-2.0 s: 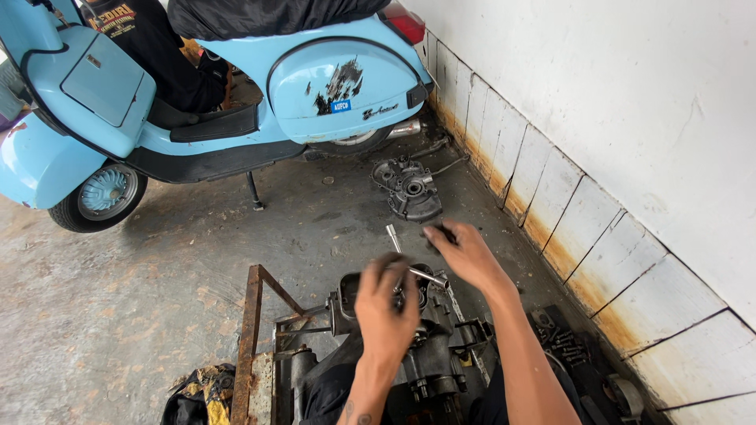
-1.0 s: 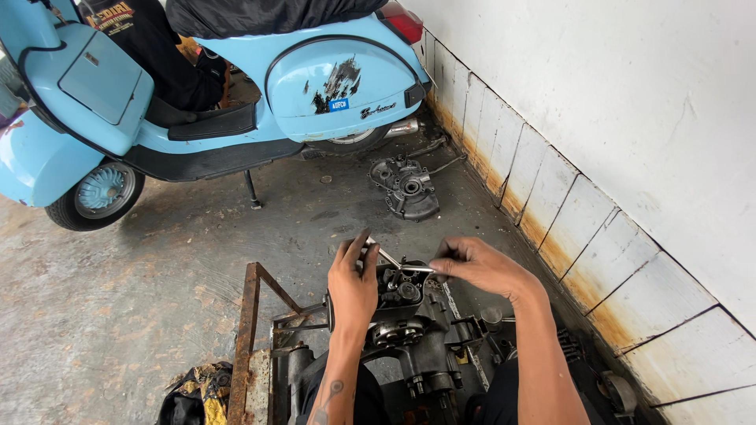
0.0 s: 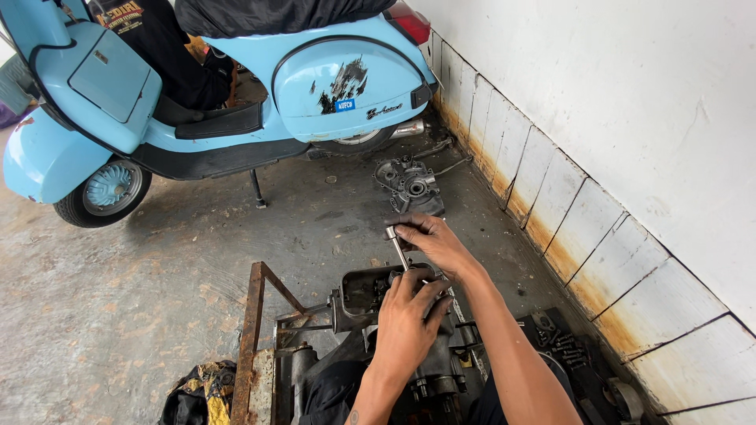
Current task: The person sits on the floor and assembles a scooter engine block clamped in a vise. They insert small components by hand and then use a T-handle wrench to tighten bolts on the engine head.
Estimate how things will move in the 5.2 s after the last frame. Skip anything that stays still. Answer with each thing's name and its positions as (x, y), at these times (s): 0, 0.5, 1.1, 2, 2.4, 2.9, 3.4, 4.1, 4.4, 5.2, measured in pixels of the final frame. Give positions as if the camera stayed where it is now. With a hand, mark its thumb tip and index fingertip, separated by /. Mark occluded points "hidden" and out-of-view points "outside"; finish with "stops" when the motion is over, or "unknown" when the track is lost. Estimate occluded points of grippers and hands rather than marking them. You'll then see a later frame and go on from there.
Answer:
left hand: (450, 299)/(447, 279) (377, 262)/(376, 249) (433, 279)/(427, 261) (462, 294)/(443, 275) (404, 285)/(400, 277) (378, 247)/(371, 235) (457, 306)/(451, 276) (448, 307)/(443, 281) (454, 300)/(450, 280) (378, 240)/(379, 231)
right hand: (397, 229)/(386, 223) (445, 249)/(442, 247) (420, 220)/(413, 226) (387, 231)/(376, 228) (429, 244)/(427, 235) (437, 257)/(439, 262) (436, 204)/(394, 214) (436, 201)/(387, 219) (398, 229)/(376, 228) (433, 280)/(431, 273)

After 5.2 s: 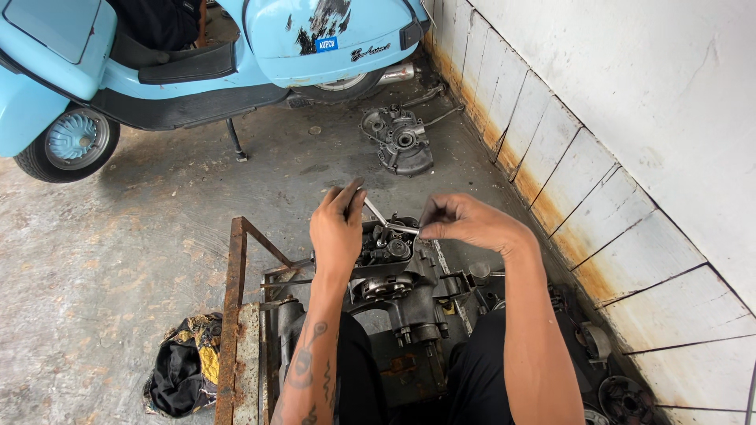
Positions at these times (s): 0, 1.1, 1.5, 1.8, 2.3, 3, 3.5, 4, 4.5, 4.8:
left hand: (361, 192)/(361, 182) (399, 254)/(394, 232) (399, 253)/(397, 236) (363, 223)/(366, 206) (388, 203)/(390, 185) (373, 229)/(371, 221) (380, 202)/(375, 177) (427, 256)/(423, 230) (376, 226)/(373, 215) (363, 202)/(355, 190)
right hand: (418, 234)/(416, 226) (431, 177)/(420, 175) (422, 186)/(413, 182) (432, 187)/(427, 194) (414, 196)/(405, 205) (418, 179)/(413, 192) (411, 190)/(405, 208) (416, 152)/(380, 171) (427, 170)/(417, 183) (423, 177)/(422, 202)

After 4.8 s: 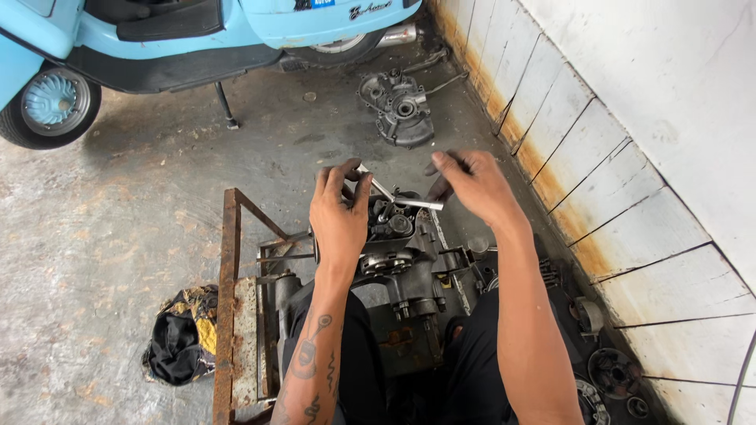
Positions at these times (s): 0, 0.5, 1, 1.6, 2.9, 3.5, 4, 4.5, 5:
left hand: (364, 175)/(356, 162) (382, 195)/(385, 170) (422, 234)/(419, 216) (368, 172)/(362, 151) (364, 184)/(351, 168) (411, 227)/(400, 201) (370, 197)/(358, 193) (360, 167)/(347, 172) (357, 168)/(353, 165)
right hand: (430, 148)/(428, 175) (426, 161)/(421, 175) (385, 152)/(377, 143) (425, 182)/(422, 193) (426, 171)/(434, 201) (427, 159)/(422, 153) (421, 158)/(419, 164) (430, 163)/(436, 191) (420, 176)/(425, 199)

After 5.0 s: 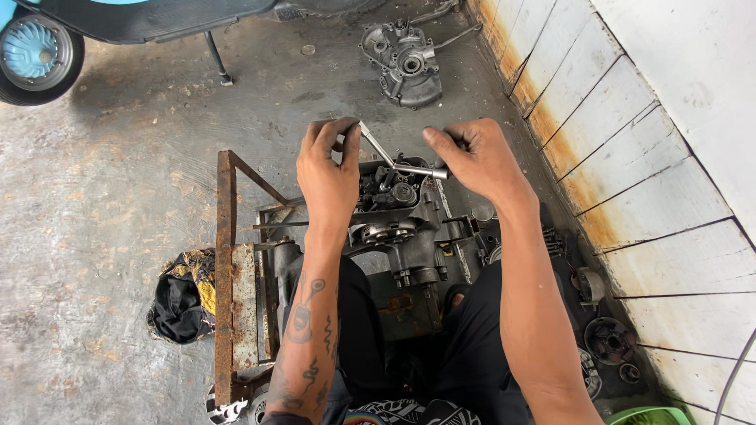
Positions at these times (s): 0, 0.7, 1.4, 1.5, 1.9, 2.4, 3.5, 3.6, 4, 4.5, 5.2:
silver Y-shaped socket wrench: (393, 166) (412, 142) (434, 139) (435, 142) (434, 142) (429, 140) stops
left hand: (359, 127)/(355, 123) (376, 114)/(380, 108) (408, 121)/(405, 122) (409, 123)/(406, 124) (414, 124)/(409, 124) (417, 126)/(412, 106) (441, 155)/(425, 140) (432, 143)/(419, 138) (401, 131)/(401, 134) (436, 157)/(431, 130) (403, 124)/(405, 109)
right hand: (429, 137)/(434, 163) (448, 119)/(443, 128) (463, 108)/(458, 126) (463, 109)/(460, 129) (455, 108)/(454, 115) (448, 147)/(442, 139) (459, 103)/(448, 96) (470, 103)/(461, 108) (445, 128)/(444, 158) (458, 108)/(448, 87) (459, 122)/(455, 149)

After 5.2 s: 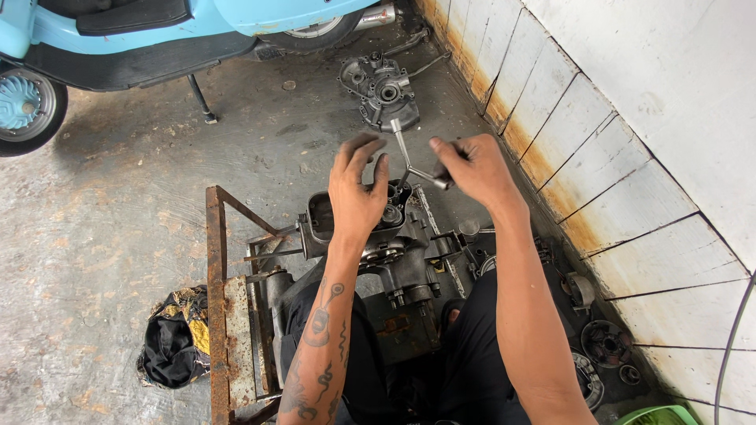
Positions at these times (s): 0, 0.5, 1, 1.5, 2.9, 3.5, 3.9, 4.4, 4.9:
left hand: (384, 154)/(385, 140) (425, 188)/(417, 171) (383, 155)/(375, 142) (416, 178)/(408, 154) (387, 156)/(379, 143) (376, 164)/(387, 142) (380, 159)/(381, 135) (408, 194)/(422, 165) (402, 167)/(400, 153)
right hand: (437, 148)/(435, 173) (430, 135)/(426, 132) (470, 121)/(458, 140) (440, 124)/(427, 135) (462, 128)/(454, 146) (444, 130)/(437, 144) (452, 137)/(449, 158) (464, 133)/(454, 129) (458, 138)/(452, 139)

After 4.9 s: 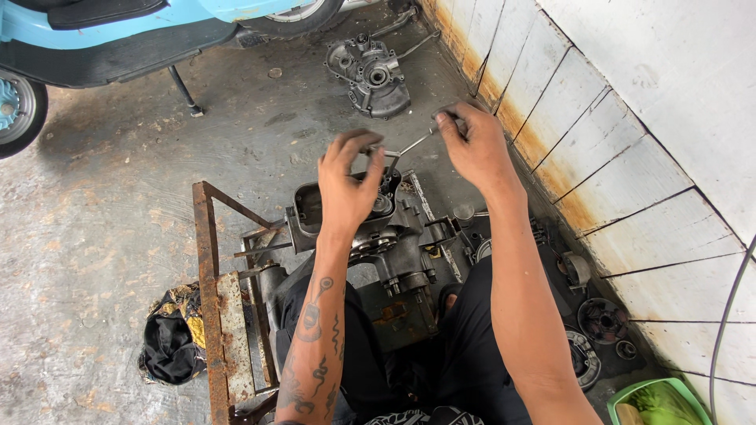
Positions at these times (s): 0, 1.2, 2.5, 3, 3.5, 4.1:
left hand: (385, 151)/(382, 137) (354, 142)/(349, 128) (400, 162)/(392, 142) (368, 142)/(359, 137) (378, 177)/(383, 128) (431, 190)/(413, 152)
right hand: (442, 119)/(437, 119) (433, 117)/(436, 143) (426, 113)/(429, 98) (431, 120)/(431, 137) (415, 127)/(413, 146) (431, 108)/(424, 121)

